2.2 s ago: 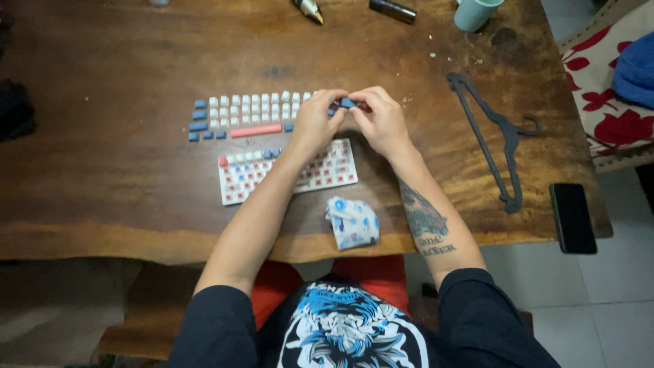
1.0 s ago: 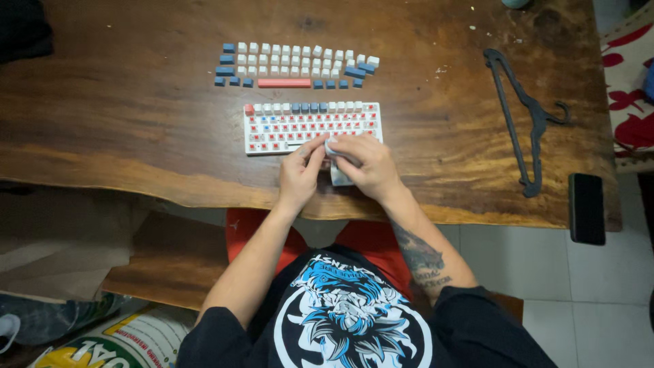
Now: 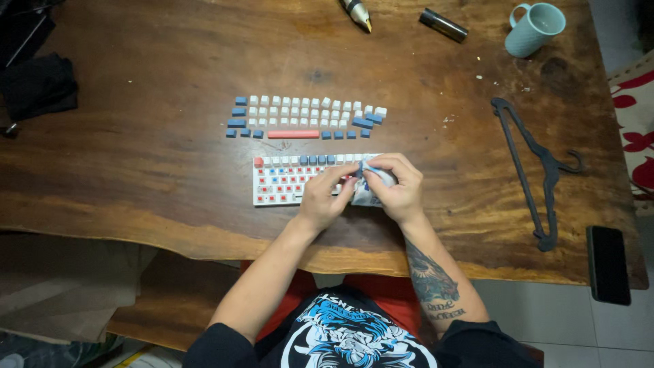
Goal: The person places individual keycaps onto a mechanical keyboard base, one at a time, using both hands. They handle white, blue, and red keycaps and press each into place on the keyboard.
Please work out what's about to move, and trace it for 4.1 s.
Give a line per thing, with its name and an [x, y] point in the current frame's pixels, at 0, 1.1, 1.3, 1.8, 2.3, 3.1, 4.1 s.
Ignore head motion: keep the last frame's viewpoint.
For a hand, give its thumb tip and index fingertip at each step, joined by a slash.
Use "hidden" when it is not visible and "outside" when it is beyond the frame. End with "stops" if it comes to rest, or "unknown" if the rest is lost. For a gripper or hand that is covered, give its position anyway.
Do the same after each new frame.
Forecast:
wide blue keycap: [359, 172] [351, 166] [352, 166] [349, 163] [350, 162] [351, 168] [348, 164]
white and blue patterned cloth: [370, 186] [362, 187] stops
left hand: [353, 180]/[354, 165] [346, 177]/[344, 163] [350, 178]/[348, 163] [344, 171]/[342, 163] [345, 172]/[342, 165] [349, 175]/[348, 162] [341, 171]/[341, 156]
right hand: [367, 173]/[371, 163] [362, 172]/[368, 163] [365, 172]/[369, 164] [356, 180]/[357, 173] [358, 179]/[360, 171] [362, 171]/[361, 162] [361, 173]/[364, 163]

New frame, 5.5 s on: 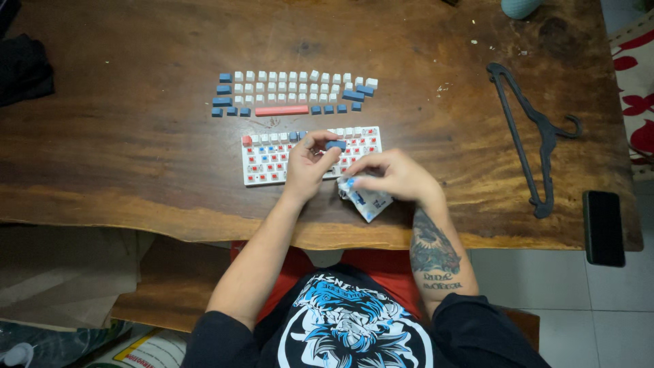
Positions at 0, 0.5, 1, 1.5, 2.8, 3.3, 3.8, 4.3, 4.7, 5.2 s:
wide blue keycap: [335, 145] [371, 126] [369, 128] [369, 129] [370, 129] [371, 131] [367, 127] [362, 130] [364, 127] [366, 124]
left hand: [337, 151]/[335, 137] [367, 133]/[366, 122] [367, 133]/[363, 124] [367, 133]/[363, 125] [365, 136]/[365, 127] [367, 137]/[367, 129] [364, 145]/[360, 120] [354, 158]/[345, 130] [341, 153]/[334, 132] [291, 145]/[283, 126]
right hand: [360, 184]/[351, 172] [379, 130]/[379, 121] [377, 127]/[377, 122] [375, 127]/[377, 124] [376, 128]/[376, 124] [376, 128]/[377, 124] [376, 125]/[376, 120] [368, 132]/[361, 126] [362, 130]/[358, 123] [298, 145]/[294, 131]

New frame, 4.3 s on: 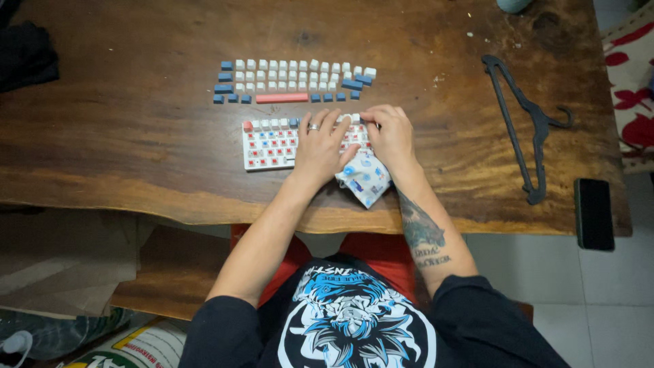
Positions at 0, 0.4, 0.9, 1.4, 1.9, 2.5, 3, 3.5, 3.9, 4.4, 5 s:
left hand: [356, 148]/[347, 119] [343, 142]/[336, 121] [294, 134]/[286, 114] [253, 135]/[244, 120] [243, 136]/[236, 119] [239, 136]/[232, 120] [240, 133]/[232, 117] [222, 116]/[213, 103] [223, 83]/[217, 71] [208, 57]/[208, 55] [222, 56]/[223, 48]
right hand: [369, 122]/[363, 116] [364, 119]/[360, 112] [301, 133]/[297, 119] [264, 146]/[258, 130] [255, 146]/[243, 128] [250, 147]/[240, 126] [251, 145]/[240, 125] [246, 122]/[244, 95] [248, 83]/[246, 61] [246, 60]/[244, 51] [233, 58]/[233, 51]

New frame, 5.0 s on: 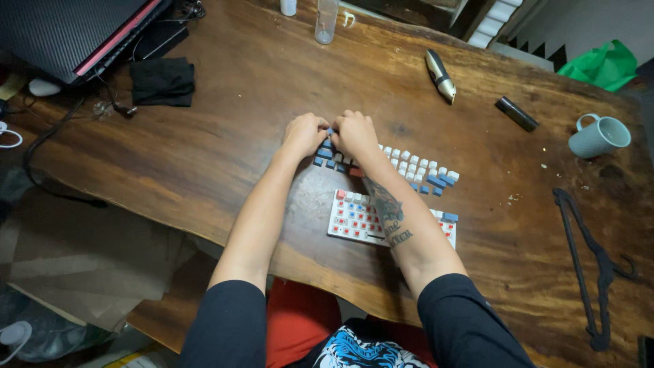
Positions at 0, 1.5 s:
small blue keycap: [330, 131] [393, 257]
left hand: [326, 131]/[328, 125] [389, 264]/[393, 251]
right hand: [333, 135]/[334, 129] [421, 281]/[423, 257]

